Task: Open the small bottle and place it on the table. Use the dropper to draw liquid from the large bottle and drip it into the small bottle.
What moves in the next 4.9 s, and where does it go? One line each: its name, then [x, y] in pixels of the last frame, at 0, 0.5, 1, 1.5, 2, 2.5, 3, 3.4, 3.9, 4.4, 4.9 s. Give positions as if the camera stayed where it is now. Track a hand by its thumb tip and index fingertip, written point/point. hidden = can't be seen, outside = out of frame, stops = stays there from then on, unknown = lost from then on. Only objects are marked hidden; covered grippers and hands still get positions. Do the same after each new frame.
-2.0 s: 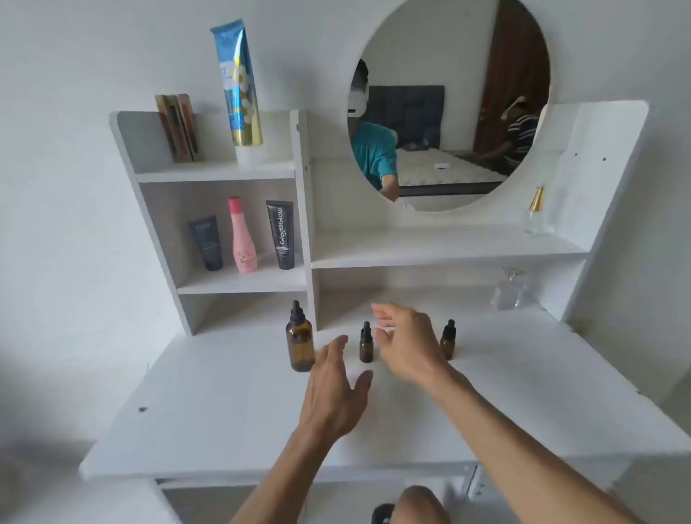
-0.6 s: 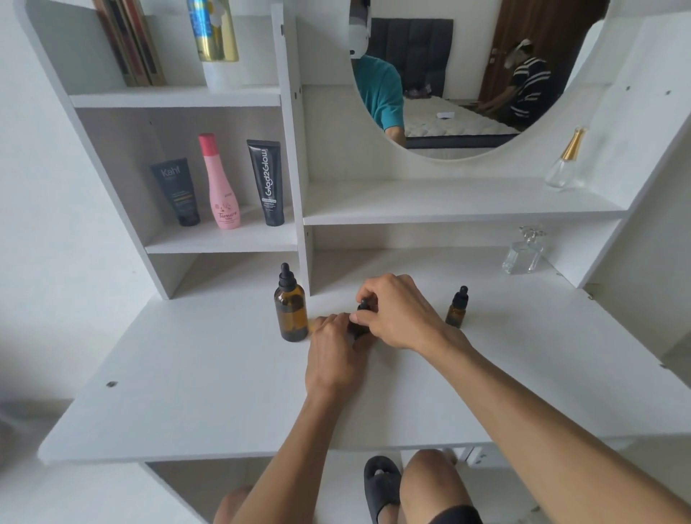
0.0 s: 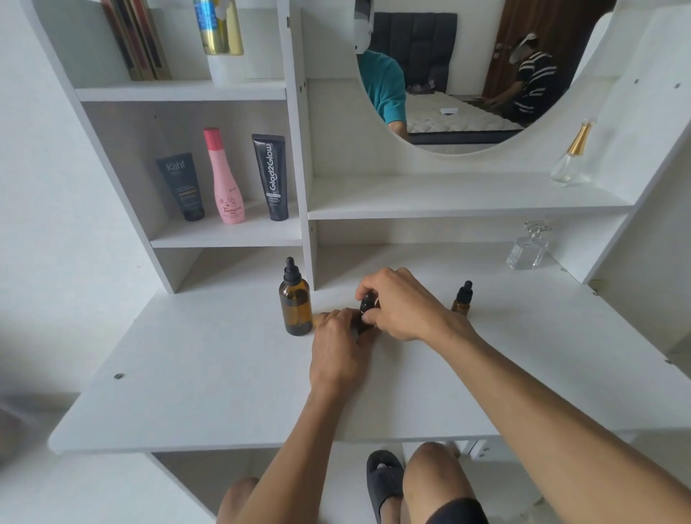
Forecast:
small black dropper cap: [368, 303] [368, 289] [420, 324] [419, 338] stops
left hand: [374, 325]/[366, 326] [371, 327]/[364, 325] [368, 326]/[358, 323] [374, 327]/[361, 325] [314, 330]/[295, 329] [308, 309]/[293, 294] stops
right hand: [368, 314]/[357, 296] [366, 297]/[356, 285] [409, 327]/[406, 318] [405, 344]/[414, 320] [372, 319]/[388, 303] [273, 281]/[290, 272] [277, 285]/[285, 272] [278, 285]/[286, 266] [277, 288]/[286, 272] [290, 280]/[281, 268] [274, 287]/[283, 267]

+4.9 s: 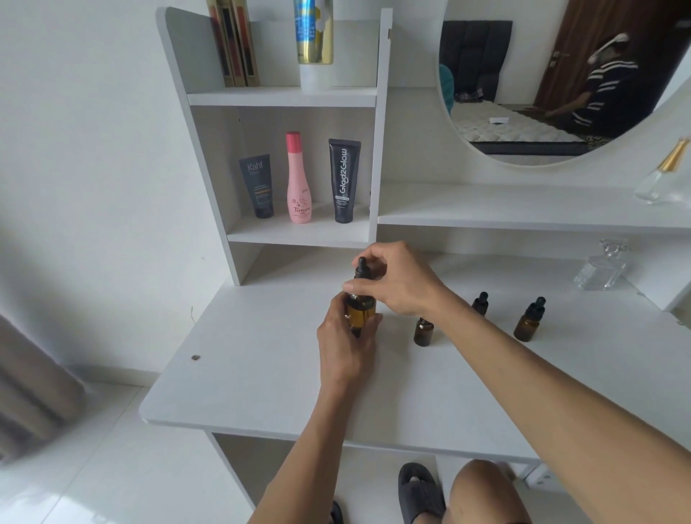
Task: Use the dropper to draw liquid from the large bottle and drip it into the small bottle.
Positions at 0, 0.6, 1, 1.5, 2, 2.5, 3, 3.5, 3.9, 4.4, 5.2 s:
large black dropper cap with glass pipette: [363, 270] [368, 226] [365, 235] [362, 258] [373, 231] [406, 205] [448, 247] [445, 260] [442, 264] [440, 264] [429, 235]
right hand: [346, 287]/[354, 268] [359, 214]/[362, 214] [360, 211]/[361, 226] [357, 239]/[361, 254] [369, 210]/[369, 216] [409, 181]/[407, 189] [452, 225]/[448, 232] [447, 238]/[445, 245] [441, 241]/[442, 250] [439, 239]/[441, 251] [433, 210]/[431, 220]

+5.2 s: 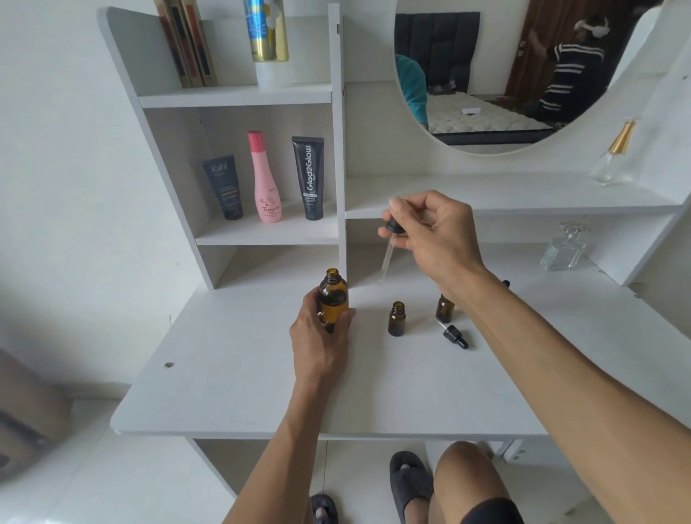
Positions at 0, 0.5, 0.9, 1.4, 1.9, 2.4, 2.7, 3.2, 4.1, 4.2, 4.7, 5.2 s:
large black dropper cap with glass pipette: [394, 227] [338, 213] [332, 224] [330, 249] [331, 261] [335, 230] [358, 202] [409, 237] [405, 255] [405, 255] [405, 253] [405, 249]
right hand: [394, 202]/[392, 212] [333, 187]/[335, 198] [324, 199]/[328, 214] [320, 228]/[327, 242] [322, 240]/[329, 255] [330, 205]/[333, 216] [355, 174]/[356, 187] [405, 213]/[406, 224] [400, 230]/[403, 243] [399, 230]/[402, 242] [399, 228]/[404, 242] [400, 223]/[404, 238]

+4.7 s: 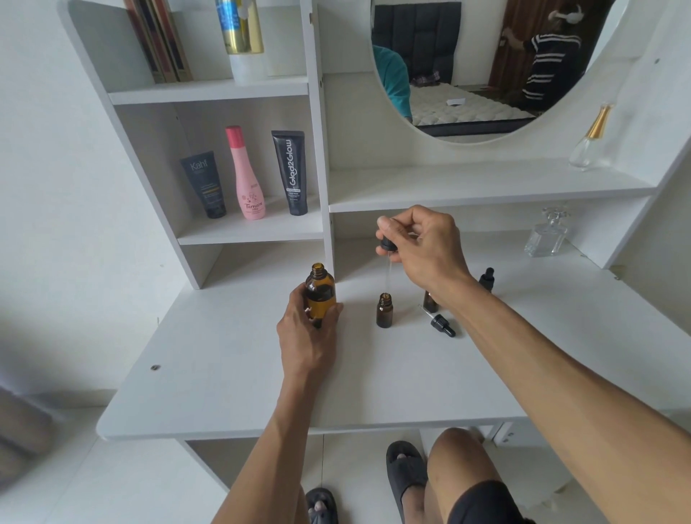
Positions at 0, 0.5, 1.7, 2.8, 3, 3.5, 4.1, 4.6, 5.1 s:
large black dropper cap with glass pipette: [389, 244] [389, 240] [316, 212] [313, 254] [314, 257] [316, 229] [354, 194] [393, 229] [392, 243]
right hand: [382, 220]/[387, 233] [383, 214]/[388, 229] [306, 184]/[313, 199] [302, 233]/[310, 246] [302, 235]/[312, 250] [306, 203]/[314, 216] [349, 161]/[355, 175] [387, 204]/[391, 217] [386, 217]/[390, 229]

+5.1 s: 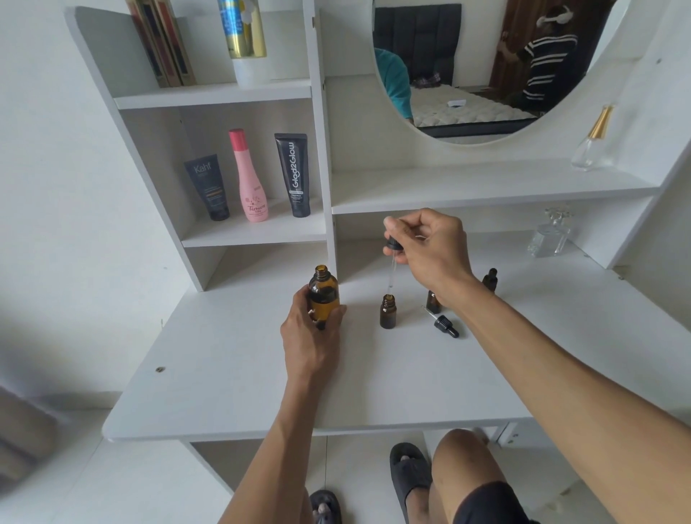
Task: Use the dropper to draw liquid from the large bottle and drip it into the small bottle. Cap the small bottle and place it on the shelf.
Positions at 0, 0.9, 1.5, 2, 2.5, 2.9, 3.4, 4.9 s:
large black dropper cap with glass pipette: [395, 244] [392, 245] [393, 242] [374, 214] [325, 210] [318, 254] [320, 272] [320, 264]
left hand: [339, 305]/[321, 288] [339, 307]/[320, 289] [339, 306]/[320, 289] [337, 308]/[320, 290] [339, 307]/[321, 287] [339, 306]/[321, 289] [337, 307]/[322, 290] [394, 329]/[364, 306]
right hand: [389, 218]/[393, 231] [384, 218]/[390, 232] [387, 215]/[392, 230] [371, 184]/[374, 201] [318, 182]/[325, 197] [307, 236]/[317, 246] [306, 252]/[317, 257] [430, 327]/[439, 313]

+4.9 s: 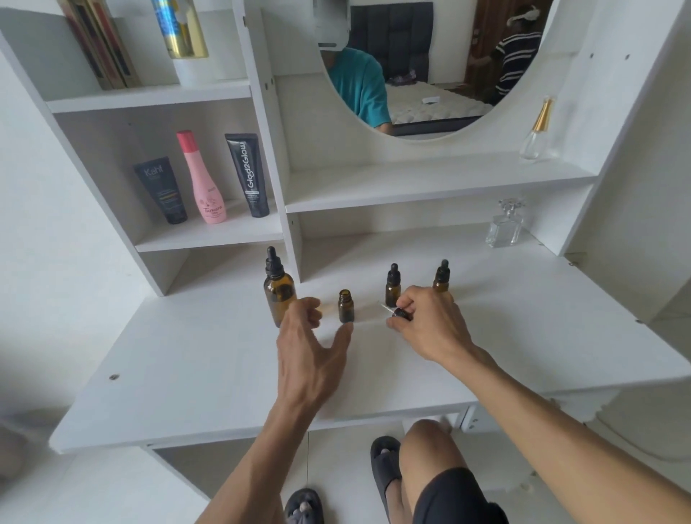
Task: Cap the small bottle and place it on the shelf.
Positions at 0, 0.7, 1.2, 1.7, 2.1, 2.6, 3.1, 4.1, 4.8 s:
small black dropper cap: [401, 313] [355, 270] [342, 285] [343, 281] [342, 282] [342, 286] stops
left hand: [347, 323]/[318, 302] [355, 313]/[346, 306] [354, 312]/[348, 307] [354, 314]/[348, 311] stops
right hand: [386, 320]/[395, 306] [352, 278]/[348, 269] [342, 301]/[334, 285] [334, 296]/[336, 282] [335, 295]/[337, 285] [332, 300]/[340, 285] [339, 302]/[336, 287] [333, 304]/[336, 285] [337, 303]/[342, 292]

